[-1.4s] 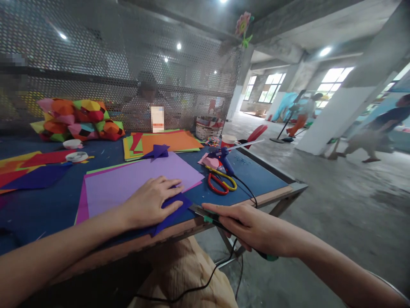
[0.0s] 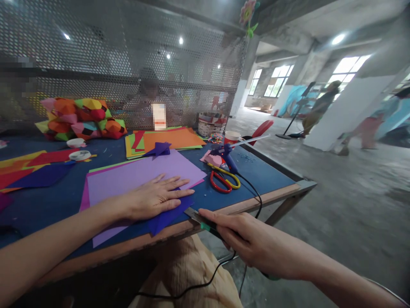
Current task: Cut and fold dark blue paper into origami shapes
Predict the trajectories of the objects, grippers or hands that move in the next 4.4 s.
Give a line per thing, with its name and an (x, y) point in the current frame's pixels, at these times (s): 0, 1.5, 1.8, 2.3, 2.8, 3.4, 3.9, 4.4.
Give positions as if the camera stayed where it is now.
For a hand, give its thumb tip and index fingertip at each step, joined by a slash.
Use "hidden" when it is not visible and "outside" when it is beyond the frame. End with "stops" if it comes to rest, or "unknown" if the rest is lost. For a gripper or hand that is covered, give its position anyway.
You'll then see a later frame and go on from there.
green and black utility knife: (224, 236) (206, 243) (203, 245) (198, 249) (191, 249) (186, 250) (182, 251) (180, 250)
right hand: (215, 228)/(191, 214) (205, 238)/(181, 223) (202, 240)/(179, 226) (199, 246)/(174, 234) (194, 249)/(172, 246) (191, 251)/(169, 252) (188, 254)/(161, 247) (187, 252)/(158, 247)

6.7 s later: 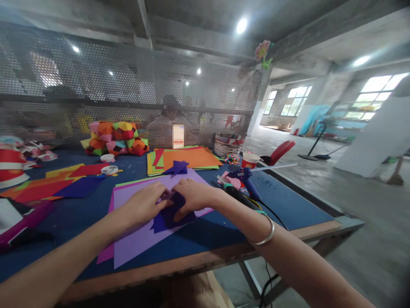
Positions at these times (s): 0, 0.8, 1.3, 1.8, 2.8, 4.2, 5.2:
dark blue creased paper square: (179, 208) (184, 191) (185, 167) (186, 165) (185, 166) (196, 156) (179, 166)
dark blue paper strip: (163, 221) (167, 213) (115, 171) (95, 184) stops
left hand: (171, 202)/(168, 201) (163, 214)/(160, 202) (117, 158)/(109, 160) (167, 177)/(164, 180) (178, 182)/(169, 184) outside/(156, 283) (176, 177)/(174, 182)
right hand: (175, 222)/(172, 197) (185, 183)/(181, 183) (193, 163)/(188, 165) (189, 167)/(184, 168) (167, 181)/(179, 172) (184, 166)/(184, 160) (163, 177)/(174, 181)

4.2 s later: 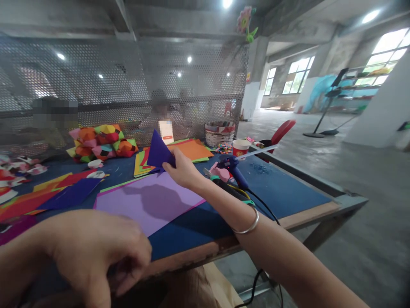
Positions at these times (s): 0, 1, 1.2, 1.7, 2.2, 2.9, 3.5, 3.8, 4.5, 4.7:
dark blue creased paper square: (159, 153) (144, 166) (148, 166) (156, 173) (156, 173) (146, 178) (141, 178) (142, 175) stops
left hand: outside/(109, 298) (148, 177)/(148, 183) (147, 179)/(141, 188) (161, 209)/(162, 214) outside/(91, 284) (140, 168)/(144, 164) (135, 167)/(142, 174) (135, 164)/(145, 171) (137, 167)/(143, 173) (137, 168)/(141, 175)
right hand: (164, 164)/(163, 157) (138, 179)/(153, 181) (144, 180)/(157, 176) (159, 185)/(161, 179) (157, 185)/(161, 181) (143, 200)/(149, 187) (134, 196)/(144, 197) (137, 191)/(142, 194) (135, 190)/(147, 194) (137, 183)/(149, 194)

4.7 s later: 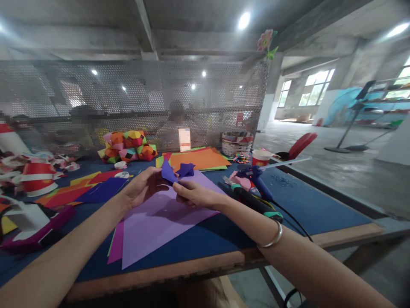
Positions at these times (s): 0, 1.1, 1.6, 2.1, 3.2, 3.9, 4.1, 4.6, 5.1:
dark blue creased paper square: (169, 174) (171, 183) (170, 191) (165, 188) (166, 192) (159, 187) (157, 185) (153, 186) (153, 186)
red and yellow scissors: hidden hidden hidden hidden (243, 199) (203, 171) (189, 167) (188, 180) (188, 179)
left hand: (166, 170)/(169, 176) (172, 176)/(167, 178) stops
right hand: (166, 184)/(175, 196) (173, 176)/(181, 194) (179, 171)/(185, 183) (211, 188)/(209, 186) (251, 203)/(246, 198) (197, 180)/(194, 165) (180, 179)/(183, 163) (183, 188)/(185, 174) (184, 189)/(185, 174)

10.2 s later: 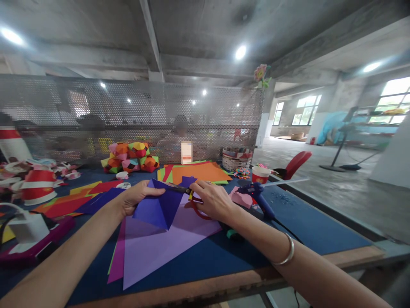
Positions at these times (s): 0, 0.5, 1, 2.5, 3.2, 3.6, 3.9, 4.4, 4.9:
dark blue creased paper square: (160, 204) (160, 205) (161, 206) (161, 207) (162, 210) stops
left hand: (167, 192)/(171, 186) (168, 193)/(172, 188) (169, 194)/(173, 189) (168, 194)/(173, 189) (172, 197)/(176, 192) stops
right hand: (186, 203)/(189, 192) (191, 200)/(190, 194) (189, 201)/(190, 194) (186, 203)/(189, 193) (195, 200)/(190, 195) stops

